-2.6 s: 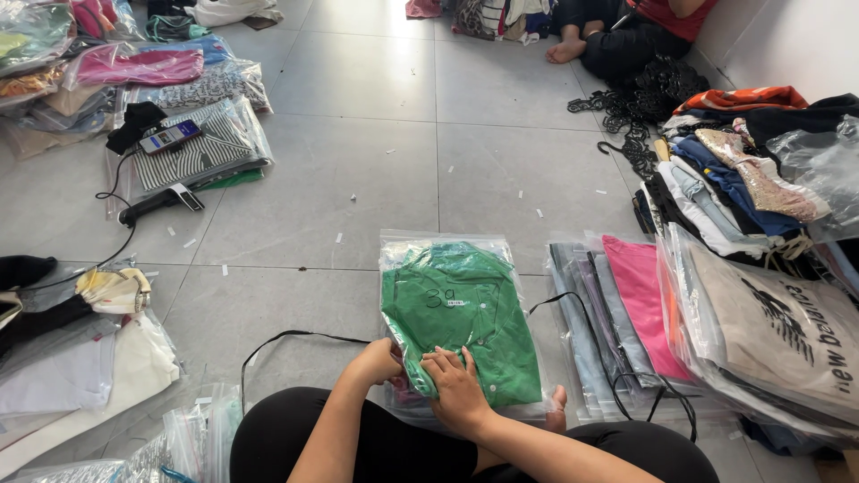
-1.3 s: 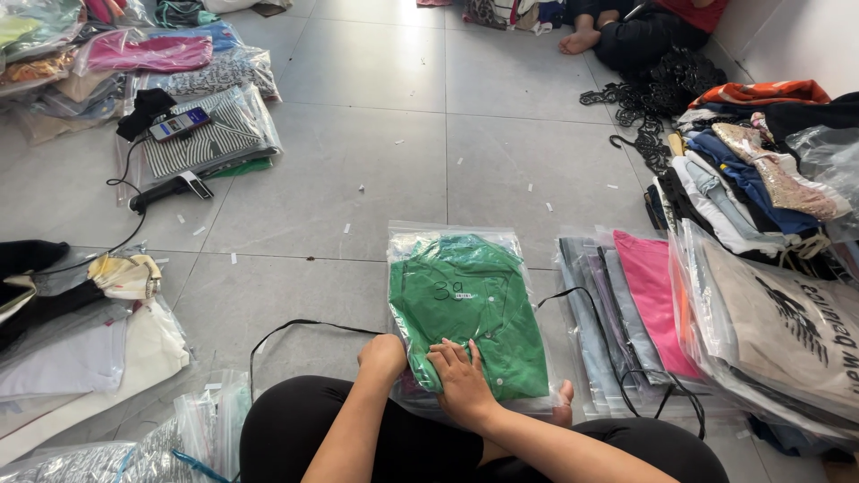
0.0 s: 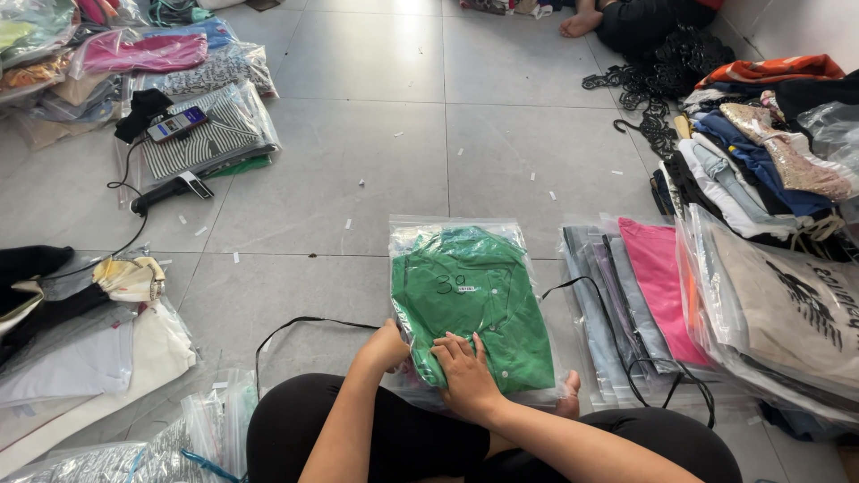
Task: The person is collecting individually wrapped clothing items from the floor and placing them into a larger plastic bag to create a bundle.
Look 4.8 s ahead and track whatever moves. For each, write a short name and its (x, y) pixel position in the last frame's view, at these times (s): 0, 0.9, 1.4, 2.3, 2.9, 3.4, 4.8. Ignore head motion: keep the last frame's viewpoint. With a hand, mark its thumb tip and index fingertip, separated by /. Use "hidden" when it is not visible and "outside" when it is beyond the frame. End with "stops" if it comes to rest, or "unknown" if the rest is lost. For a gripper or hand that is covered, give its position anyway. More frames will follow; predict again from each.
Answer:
left hand: (408, 352)/(402, 348) (392, 347)/(401, 332) (403, 342)/(410, 344) (401, 338)/(403, 337) (404, 339)/(402, 342) (404, 338)/(403, 341) (407, 335)/(409, 332)

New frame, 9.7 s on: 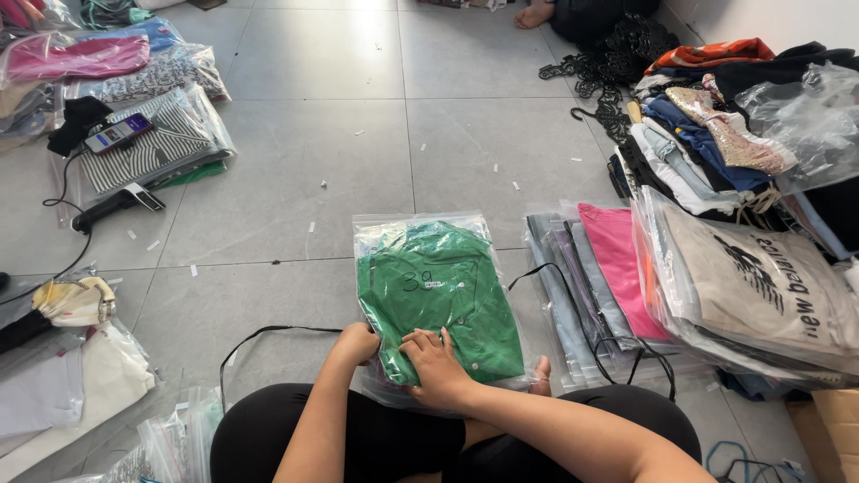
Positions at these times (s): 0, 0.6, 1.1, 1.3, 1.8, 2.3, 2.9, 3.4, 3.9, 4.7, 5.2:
right hand: (405, 385)/(402, 349) (413, 404)/(401, 347) (412, 402)/(402, 352) (413, 401)/(402, 353) (412, 401)/(401, 352) (411, 400)/(402, 352) (410, 397)/(402, 350) (408, 394)/(401, 349) stops

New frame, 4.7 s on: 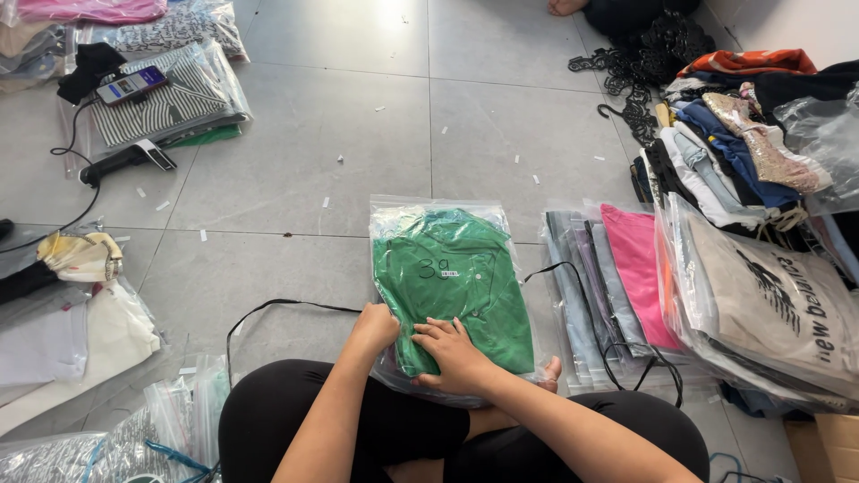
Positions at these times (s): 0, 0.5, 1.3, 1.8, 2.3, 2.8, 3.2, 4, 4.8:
left hand: (390, 319)/(388, 325) (389, 318)/(386, 321) (391, 321)/(386, 327) (389, 321)/(382, 326) (388, 320)/(380, 326) (384, 320)/(376, 327) (385, 321)/(376, 326) (374, 320)/(370, 322) (383, 314)/(381, 323)
right hand: (422, 382)/(414, 340) (418, 381)/(414, 336) (422, 380)/(417, 337) (420, 381)/(419, 337) (419, 382)/(417, 333) (423, 381)/(418, 338) (430, 367)/(425, 345) (429, 373)/(432, 356) (432, 367)/(437, 355)

